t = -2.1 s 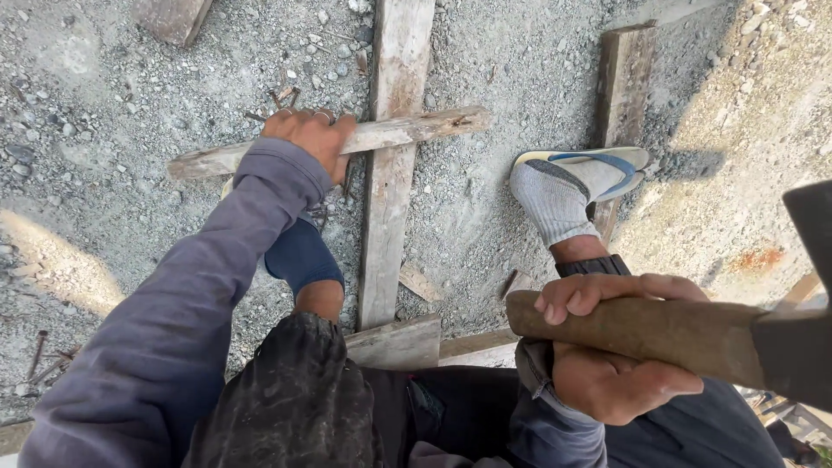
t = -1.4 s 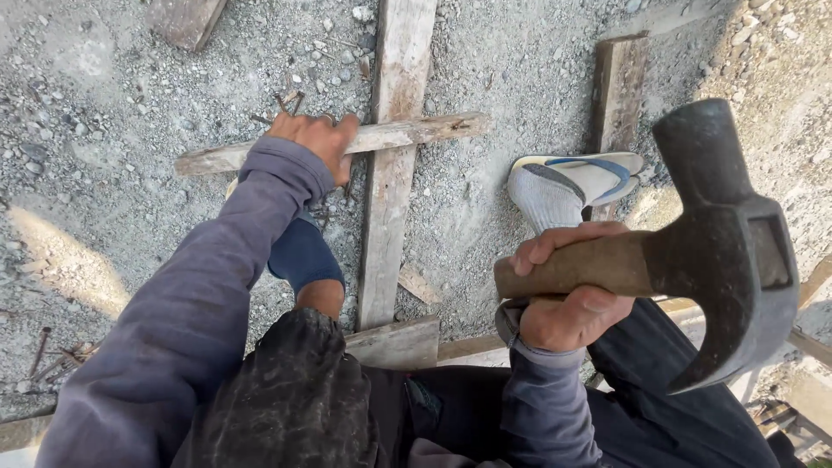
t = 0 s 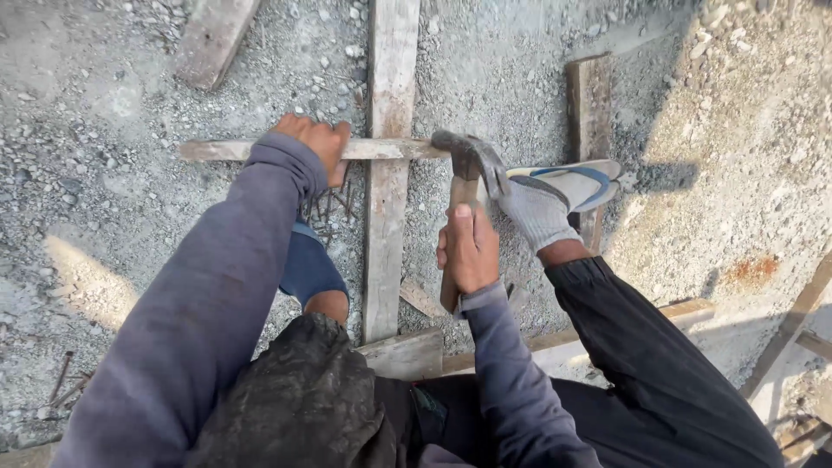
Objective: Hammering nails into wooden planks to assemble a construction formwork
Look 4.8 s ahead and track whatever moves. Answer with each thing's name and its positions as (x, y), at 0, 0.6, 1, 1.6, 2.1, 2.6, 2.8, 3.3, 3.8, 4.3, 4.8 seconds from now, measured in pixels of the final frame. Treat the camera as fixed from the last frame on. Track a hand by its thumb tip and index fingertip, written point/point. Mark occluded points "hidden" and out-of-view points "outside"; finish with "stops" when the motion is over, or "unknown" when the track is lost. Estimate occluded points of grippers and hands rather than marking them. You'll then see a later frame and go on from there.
claw hammer with wooden handle: (464, 202) hidden hidden (485, 176) (465, 182) (468, 178) (471, 178) (466, 179) (459, 180) stops
short narrow wooden slat: (318, 149) (337, 140) (333, 96) (372, 184) (416, 147) stops
rusty nail: hidden hidden hidden hidden hidden (275, 123) (281, 118) (298, 104) (399, 73) (399, 82) (399, 84)
left hand: (335, 151)/(328, 124) (338, 149)/(331, 130) (334, 85)/(304, 51) (374, 212)/(338, 203) (398, 173)/(353, 164) (280, 128)/(270, 126) (286, 130)/(275, 135) (304, 121)/(295, 123) (404, 88)/(402, 73) (402, 94)/(404, 91) (401, 95)/(404, 93)
right hand: (469, 199)/(447, 209) (522, 188)/(478, 189) (554, 230)/(556, 225) (463, 194)/(483, 197) (447, 195)/(460, 202) (453, 191)/(459, 193) (457, 191)/(460, 193) (453, 193)/(458, 198) (449, 196)/(453, 186) (446, 196)/(451, 185) (446, 197)/(449, 191)

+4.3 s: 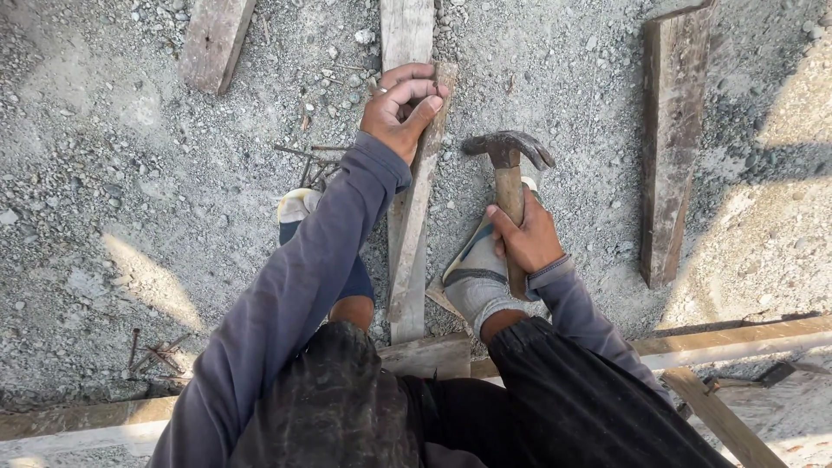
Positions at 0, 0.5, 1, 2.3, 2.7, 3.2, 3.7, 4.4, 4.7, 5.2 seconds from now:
claw hammer with wooden handle: (508, 192) (509, 195) (508, 193) (510, 193) (509, 194) (511, 194) (511, 195) (515, 190) (585, 156) (506, 144)
rusty nail: (435, 88) (436, 90) (435, 87) (419, 91) (407, 88) (421, 102) (426, 100) (425, 100) (424, 102) (426, 96)
left hand: (438, 102)/(443, 97) (437, 104)/(442, 100) (435, 102)/(442, 99) (426, 101)/(434, 101) (416, 96)/(417, 85) (409, 111)/(417, 98) (415, 110)/(423, 100) (425, 109)/(427, 101) (422, 112)/(421, 103) (425, 111)/(420, 105)
right hand: (493, 211)/(504, 195) (493, 212)/(500, 204) (492, 211)/(501, 200) (494, 211)/(502, 202) (493, 212)/(502, 205) (494, 210)/(503, 215) (494, 213)/(504, 219) (502, 212)/(518, 199) (558, 197)/(597, 113) (497, 195)/(518, 111)

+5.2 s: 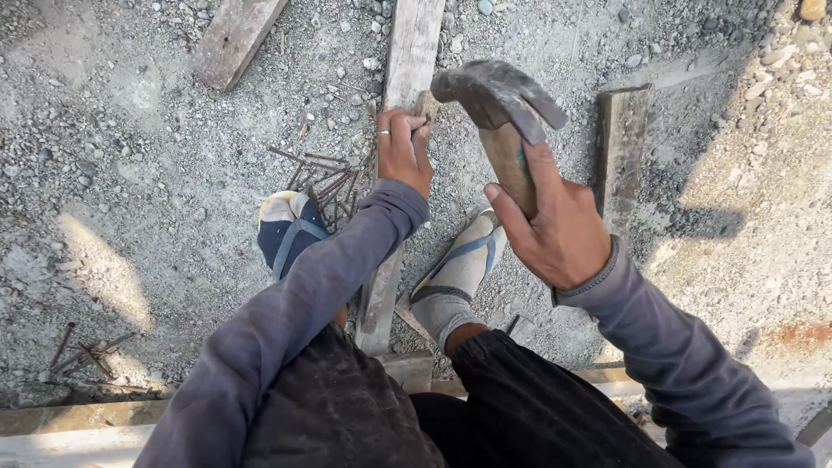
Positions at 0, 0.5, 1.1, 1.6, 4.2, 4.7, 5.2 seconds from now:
claw hammer with wooden handle: (508, 153) (511, 161) (533, 167) (520, 169) (587, 151) (577, 156) (577, 156)
short narrow wooden slat: (399, 214) (399, 214) (399, 214) (399, 214) (399, 214) (397, 206) (371, 117)
rusty nail: (425, 120) (424, 120) (424, 122) (424, 122) (455, 133) (457, 134) (515, 185)
left hand: (422, 133)/(419, 126) (420, 126)/(422, 127) (422, 125)/(421, 127) (420, 126)/(422, 128) (279, 207)/(259, 178) (425, 209)/(394, 139) (424, 148)/(468, 136)
right hand: (495, 196)/(520, 128) (483, 198)/(509, 142) (484, 198)/(519, 149) (477, 201)/(505, 149) (508, 167)/(504, 147) (463, 143)/(459, 134) (512, 185)/(519, 175)

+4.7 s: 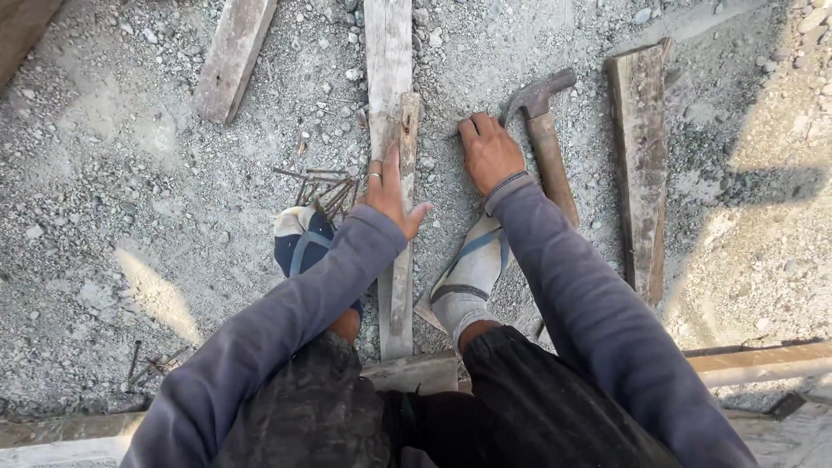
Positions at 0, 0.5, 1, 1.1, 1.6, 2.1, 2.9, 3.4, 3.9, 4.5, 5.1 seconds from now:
claw hammer with wooden handle: (543, 140) (543, 140) (543, 140) (543, 140) (543, 140) (543, 140) (556, 147) (556, 178) (465, 239) (478, 247) (502, 271)
short narrow wooden slat: (403, 211) (354, 131) (425, 105) (425, 107) (414, 125) stops
rusty nail: (459, 129) (520, 177) (470, 193) (457, 193) (429, 200) (426, 199) stops
left hand: (432, 210)/(392, 145) (410, 153)/(456, 134) (420, 135)/(424, 131) (417, 137)/(421, 132) (393, 171)/(402, 152) (434, 201)/(436, 183) (432, 195)/(434, 190) stops
right hand: (470, 137)/(464, 128) (521, 176)/(528, 164) (477, 201)/(482, 190) (462, 203)/(467, 194) (438, 210)/(441, 200) (432, 206)/(435, 202) (548, 190)/(570, 143) (546, 214)/(552, 192) (464, 252)/(469, 235) (475, 255)/(477, 253) (480, 259)/(491, 256)

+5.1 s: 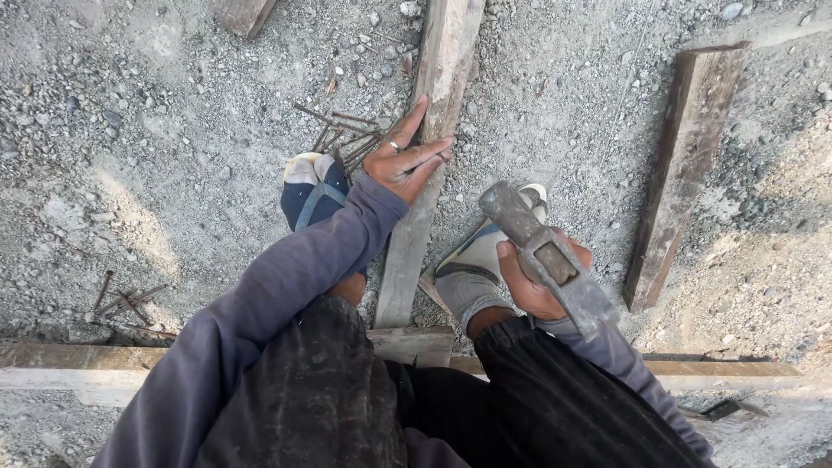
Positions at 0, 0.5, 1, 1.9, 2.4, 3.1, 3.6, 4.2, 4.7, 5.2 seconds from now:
claw hammer with wooden handle: (543, 263) (533, 256) (511, 239) (519, 198) (506, 197) stops
rusty nail: (443, 156) (443, 158) (445, 155) (385, 109) (380, 118) hidden hidden hidden hidden hidden
left hand: (449, 156)/(453, 146) (449, 156)/(454, 146) (450, 151)/(455, 143) (400, 127)/(403, 111) (390, 124)/(375, 112) (365, 119)/(365, 120) (351, 148)/(343, 150) (370, 163)/(372, 164) (372, 169)/(378, 166) (398, 159)/(390, 153)
right hand: (498, 237)/(510, 236) (493, 238)/(511, 239) (490, 234)/(503, 234) (495, 212)/(508, 217) (488, 214)/(504, 204) (490, 211)/(505, 199) (490, 210)/(513, 198) (484, 210)/(506, 214) stops

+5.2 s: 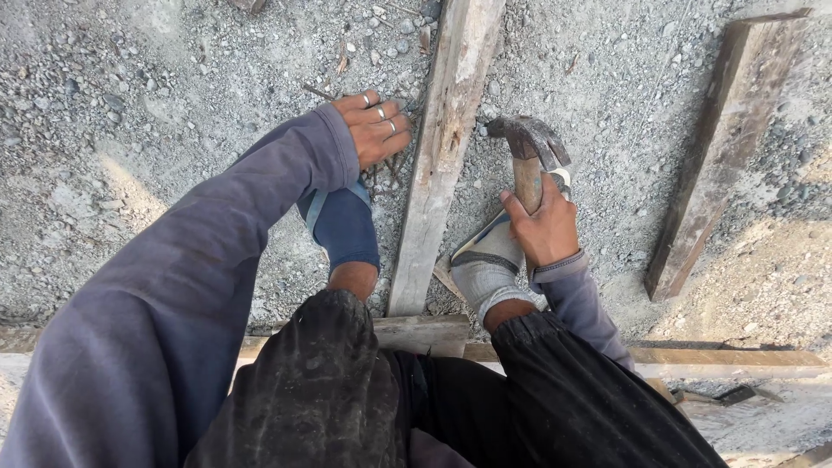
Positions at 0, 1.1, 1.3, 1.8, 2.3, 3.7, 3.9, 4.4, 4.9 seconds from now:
short narrow wooden slat: (469, 52) (469, 52) (509, 50) (511, 51) (512, 48) (483, 52) (482, 54) stops
rusty nail: hidden (460, 85) hidden hidden hidden (497, 145) (502, 145) (505, 133) (504, 134)
left hand: (407, 140)/(399, 134) (464, 88)/(458, 89) (495, 73)/(472, 46) (489, 86)/(449, 62) (458, 84)/(459, 69) (499, 158)/(491, 151) (500, 156)/(491, 151) (508, 141)/(496, 138) (506, 141)/(492, 140)
right hand: (497, 196)/(518, 195) (505, 195)/(525, 183) (505, 195)/(528, 179) (500, 201)/(515, 193) (503, 197)/(521, 179) (498, 202)/(513, 190) (499, 200)/(517, 198) (499, 200)/(515, 186) (499, 201)/(519, 173)

